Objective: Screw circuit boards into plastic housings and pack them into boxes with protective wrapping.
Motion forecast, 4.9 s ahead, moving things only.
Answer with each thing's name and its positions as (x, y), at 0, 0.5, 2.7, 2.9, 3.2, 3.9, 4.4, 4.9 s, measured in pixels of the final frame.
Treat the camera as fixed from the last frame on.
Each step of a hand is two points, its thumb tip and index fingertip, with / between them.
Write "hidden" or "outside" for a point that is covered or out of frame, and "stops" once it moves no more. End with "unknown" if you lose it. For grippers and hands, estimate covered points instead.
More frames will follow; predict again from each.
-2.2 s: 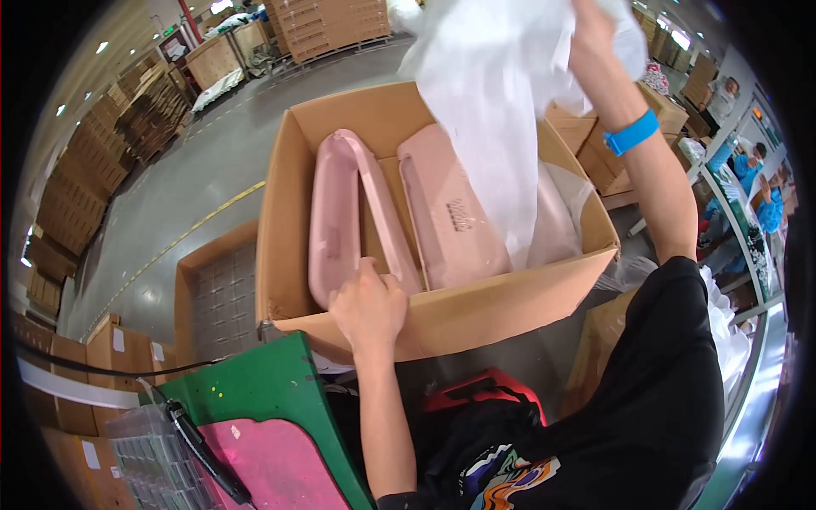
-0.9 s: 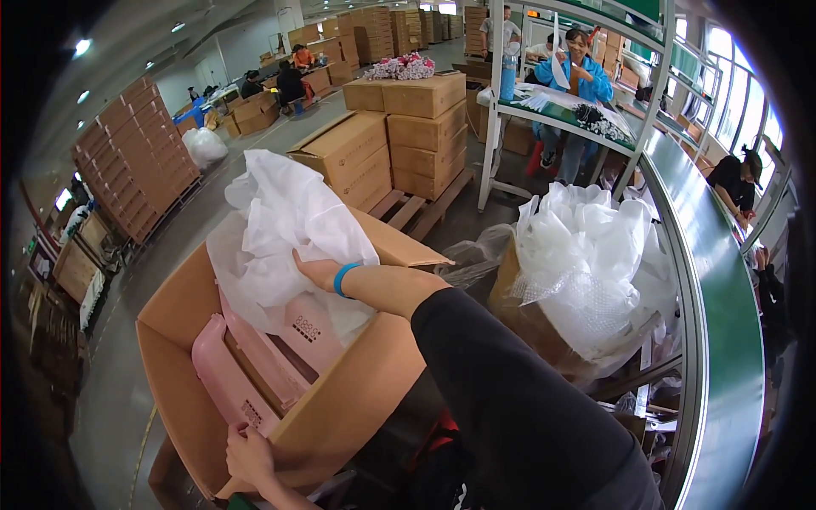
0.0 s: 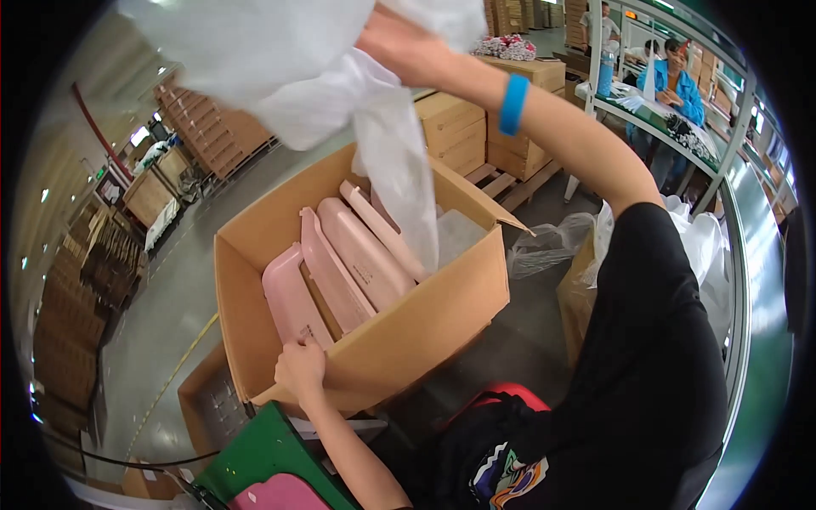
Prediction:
white foam wrapping sheets: (312, 70) (428, 177) (627, 290) (641, 308) (604, 299) (549, 265) hidden hidden
pink plastic housing: hidden hidden (416, 224) (416, 224) (416, 224) (416, 224) (359, 176) outside
left hand: (300, 343)/(298, 347) (306, 345)/(302, 349) (285, 353)/(287, 357) (284, 357)/(286, 362) (288, 350)/(289, 354) (334, 361)/(319, 350) (411, 375)/(349, 373) outside
right hand: (346, 69)/(320, 46) (432, 179)/(448, 159) (587, 285)/(582, 255) (588, 349)/(581, 340) (573, 344)/(571, 335) (390, 205)/(384, 200) (333, 125)/(322, 139) (345, 488)/(317, 508)

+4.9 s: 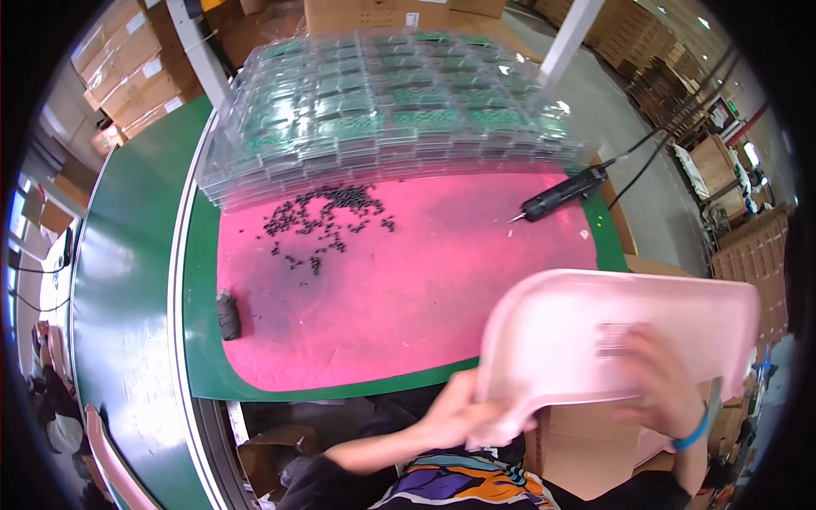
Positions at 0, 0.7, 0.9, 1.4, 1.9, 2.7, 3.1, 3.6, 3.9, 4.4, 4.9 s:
pink plastic housing: (615, 339) (484, 309) (487, 316) (483, 312) (488, 315) (484, 306) stops
green circuit board: hidden (433, 31) (433, 31) (433, 31) (434, 32) (416, 42) (442, 236) (535, 273) (503, 300) (493, 300) (495, 304)
left hand: (507, 406)/(524, 388) (357, 367)/(363, 337) (369, 377)/(373, 362) (368, 373)/(373, 358) (378, 369)/(379, 363) (342, 360)/(349, 358) (430, 295)/(432, 242) (467, 317)/(470, 251) (453, 336)/(466, 289) (455, 337)/(457, 294) (436, 310)/(433, 274)
right hand: (624, 400)/(626, 364) (482, 106)/(483, 98) (452, 45)/(444, 34) (453, 43)/(442, 30) (445, 52)/(437, 39) (477, 116)/(433, 52) (526, 276)/(553, 189) (551, 309)/(566, 244) (530, 318)/(527, 274) (524, 318)/(519, 280) (564, 290)/(560, 238)

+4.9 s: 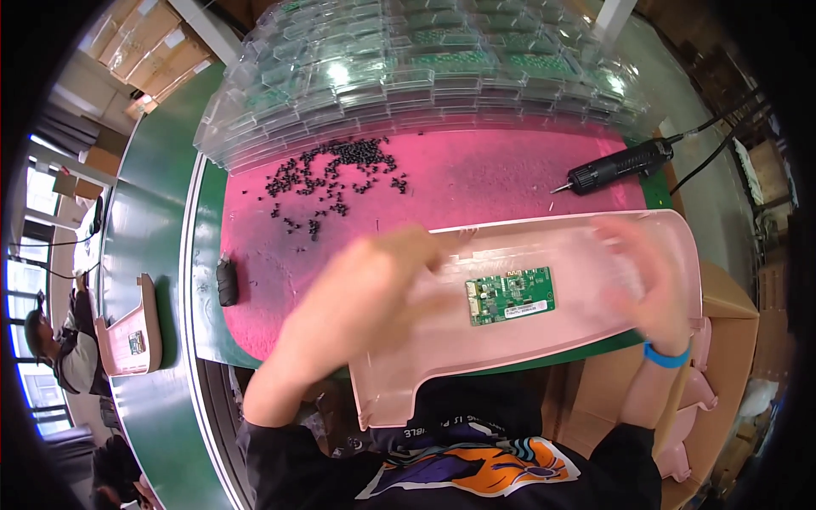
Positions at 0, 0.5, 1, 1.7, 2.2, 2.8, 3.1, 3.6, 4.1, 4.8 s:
black electric screwdriver: (618, 166) (618, 166) (631, 123) (698, 341) (688, 316) (696, 246) (682, 231) (676, 225) (644, 343) (627, 275)
small black screws: hidden hidden (350, 166) (508, 288) (511, 300) hidden hidden hidden (476, 295) hidden
left hand: (440, 297)/(441, 253) (365, 190)/(362, 180) (354, 166)/(348, 162) (501, 295)/(502, 281) (499, 303)/(503, 289) (447, 293)/(459, 284) (434, 308)/(475, 292) (430, 306)/(473, 295) (471, 297)/(483, 278) (458, 273)/(471, 239)
right hand: (603, 290)/(606, 223) (644, 129)/(643, 120) (619, 87)/(593, 73) unknown

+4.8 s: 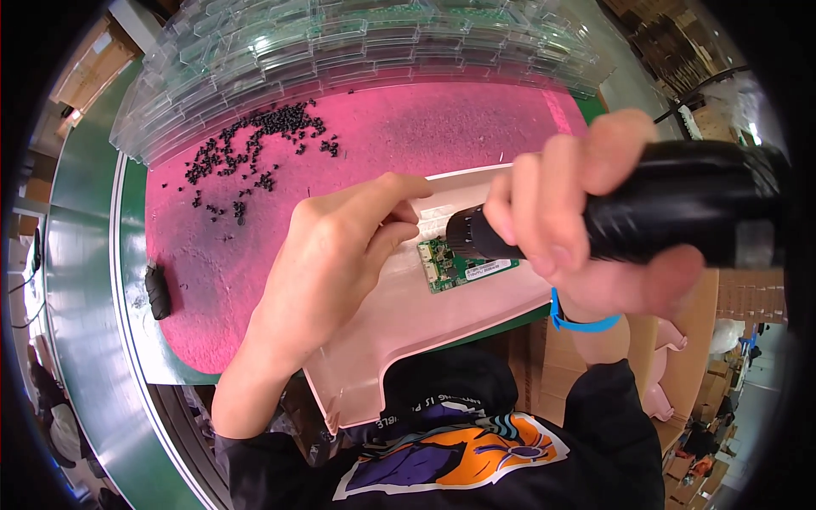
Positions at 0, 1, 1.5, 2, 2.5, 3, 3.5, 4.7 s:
black electric screwdriver: (618, 210) (614, 247) (619, 246) (627, 287) (617, 283) (618, 304) (613, 281) (626, 273)
small black screws: hidden (406, 252) (423, 265) (442, 279) (436, 284) (431, 288) hidden (436, 263)
left hand: (410, 235)/(421, 195) (410, 261)/(413, 228) (409, 263)/(406, 256) (424, 278)/(422, 265) (409, 243)/(413, 220) (421, 299)/(424, 281) (423, 270)/(426, 254) (429, 273)/(446, 252)
right hand: (703, 331)/(627, 186) (710, 383)/(638, 227) (712, 394)/(651, 228) (732, 402)/(704, 288) (644, 402)/(586, 270) (687, 423)/(632, 297) (655, 416)/(592, 274) (729, 382)/(729, 264)

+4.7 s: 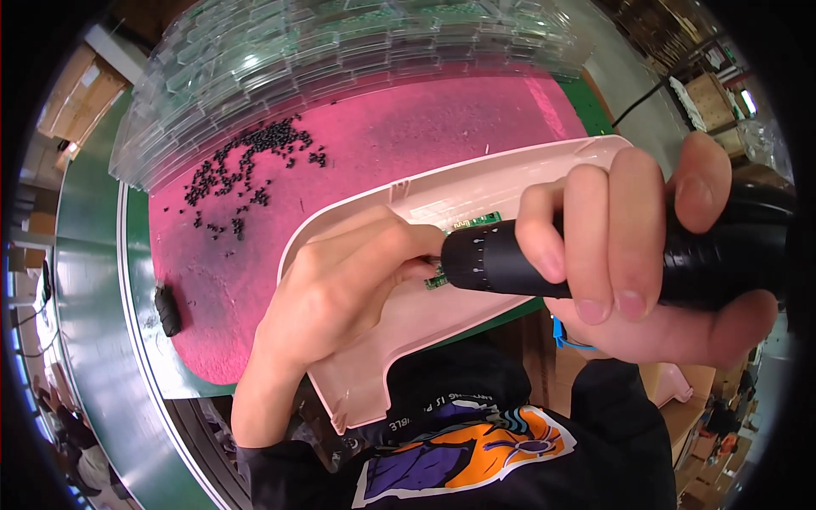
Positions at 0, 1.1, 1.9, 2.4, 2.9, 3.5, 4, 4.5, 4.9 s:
pink plastic housing: (459, 249) (459, 249) (466, 255) (202, 368) (104, 408) (87, 438) stops
pink plastic housing: hidden hidden hidden (660, 391) (675, 379) (663, 233) (412, 228) (410, 201) (425, 219)
green circuit board: (459, 250) (459, 250) (455, 264) hidden hidden (101, 445) stops
black electric screwdriver: (618, 252) (644, 215) (537, 83) (531, 101) stops
left hand: (420, 270)/(433, 249) (401, 255)/(417, 238) (394, 410)/(411, 382) (115, 403)/(129, 375) (117, 398)/(117, 377) (368, 352)/(374, 308) (310, 380)/(315, 388) (305, 373)/(312, 372) (292, 365)/(307, 373)
right hand: (735, 358)/(717, 228) (635, 249)/(569, 179) (601, 73)/(587, 69) (715, 214)/(721, 215) (652, 340)/(650, 345) (705, 286)/(699, 261) (564, 220)/(547, 199) outside outside

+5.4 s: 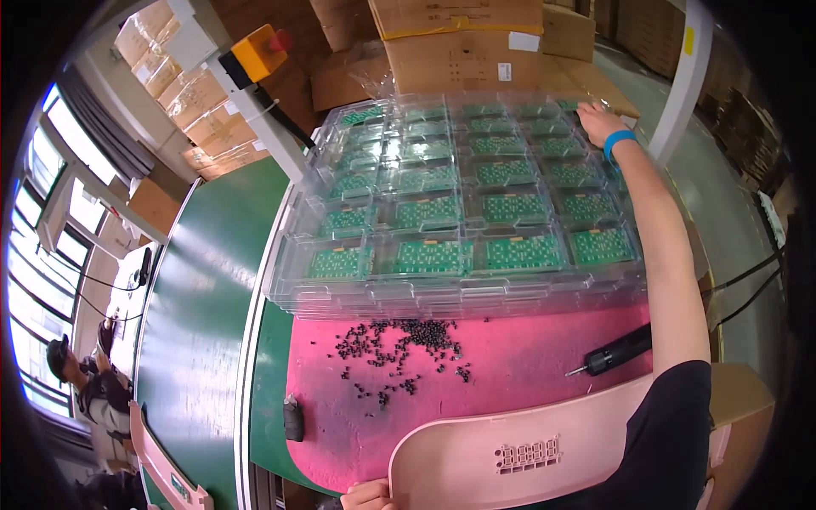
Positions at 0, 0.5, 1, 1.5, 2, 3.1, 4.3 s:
green circuit board: (571, 107) (574, 71) (453, 448) (557, 481) (532, 459) stops
black electric screwdriver: (625, 348) (625, 348) (625, 348) (625, 348) (625, 348) (625, 348) (661, 503)
left hand: (396, 501)/outside (393, 504)/(394, 505) (461, 503)/(440, 423) (497, 492)/(520, 444) (488, 480)/(504, 447) (407, 336)/(403, 323) (458, 393)/(457, 380)
right hand: (601, 133)/(582, 115) (605, 117)/(584, 72) outside/(525, 499) (575, 485)/(604, 449) (559, 468)/(561, 432) (683, 332)/(690, 299) unknown

